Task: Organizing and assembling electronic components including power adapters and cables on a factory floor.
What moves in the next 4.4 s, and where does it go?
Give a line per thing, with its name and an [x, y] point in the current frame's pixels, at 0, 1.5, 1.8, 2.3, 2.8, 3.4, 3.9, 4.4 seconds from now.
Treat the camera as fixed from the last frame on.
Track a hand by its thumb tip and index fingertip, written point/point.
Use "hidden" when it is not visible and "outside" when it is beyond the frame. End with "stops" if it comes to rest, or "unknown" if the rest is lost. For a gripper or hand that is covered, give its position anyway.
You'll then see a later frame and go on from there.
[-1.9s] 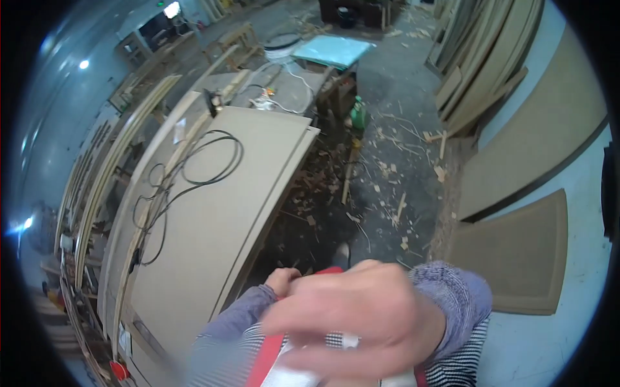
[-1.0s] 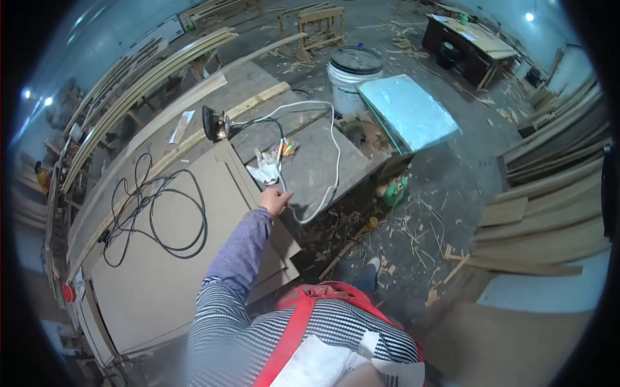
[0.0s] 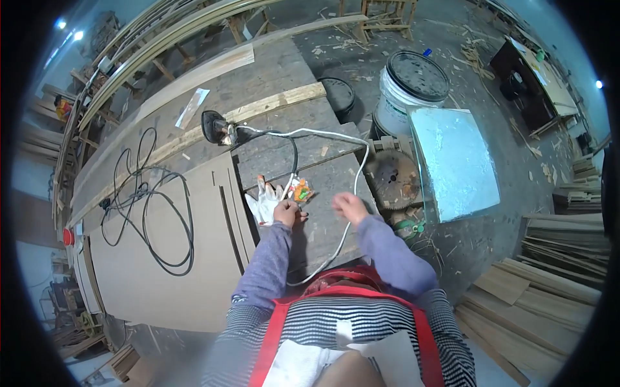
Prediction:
orange and green snack packet: [300, 191] [320, 199] [313, 199] [318, 194] [314, 201] [312, 204] stops
left hand: [296, 204]/[298, 205] [312, 202]/[309, 195] [311, 198]/[308, 196] [314, 196]/[311, 194] [310, 202]/[302, 204] [314, 209]/[307, 204] [308, 209]/[296, 210] [310, 207]/[299, 207]
right hand: [335, 198]/[333, 198] [331, 182]/[321, 182] [326, 184]/[315, 184] [328, 177]/[316, 180] [323, 185]/[313, 190] [322, 186]/[311, 191] stops

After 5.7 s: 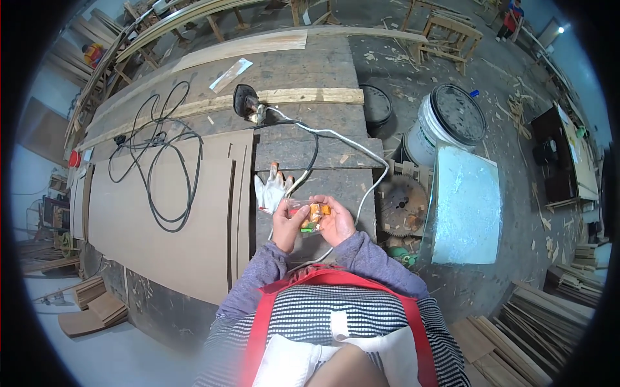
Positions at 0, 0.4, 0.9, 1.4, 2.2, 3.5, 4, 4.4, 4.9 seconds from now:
orange and green snack packet: [309, 216] [299, 217] [304, 219] [319, 194] [350, 94] [320, 109] stops
white work glove with orange fingertips: [271, 191] [271, 191] [271, 191] [271, 191] [271, 191] [243, 222] [261, 228] [274, 233] [286, 237]
white and black power cord: [378, 180] [378, 180] [378, 180] [378, 180] [378, 180] [378, 180] [378, 180] [371, 187] [354, 172]
left hand: [307, 209]/[301, 207] [290, 210]/[299, 207] [289, 207]/[306, 211] [303, 182]/[316, 185] [280, 198]/[274, 196] [226, 234]/[227, 229] [269, 265]/[258, 257] [275, 250]/[269, 248] [286, 232]/[282, 229]
right hand: [330, 198]/[318, 199] [349, 190]/[326, 193] outside/[208, 375] [325, 202]/[333, 176] [353, 95]/[356, 93] [367, 216]/[367, 211] [333, 271]/[330, 258] [314, 273]/[311, 266] [385, 155]/[378, 162]

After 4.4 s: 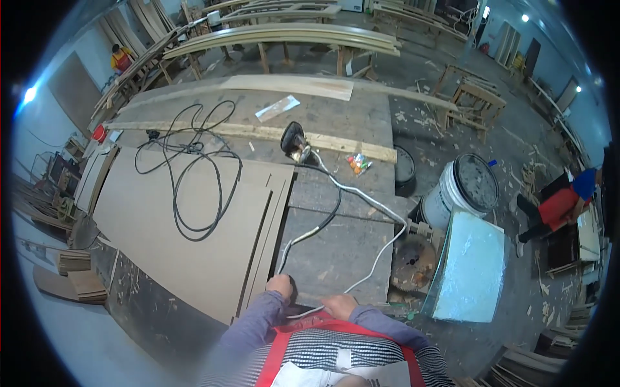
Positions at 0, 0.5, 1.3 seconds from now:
white work glove with orange fingertips: [295, 265] [304, 272] [326, 257]
white and black power cord: [392, 240] [388, 223] [396, 151]
left hand: [291, 281]/[284, 279] [305, 267]/[301, 264] [326, 240]/[326, 238]
right hand: [325, 309]/[324, 302] [423, 210]/[416, 215] [339, 230]/[340, 225]

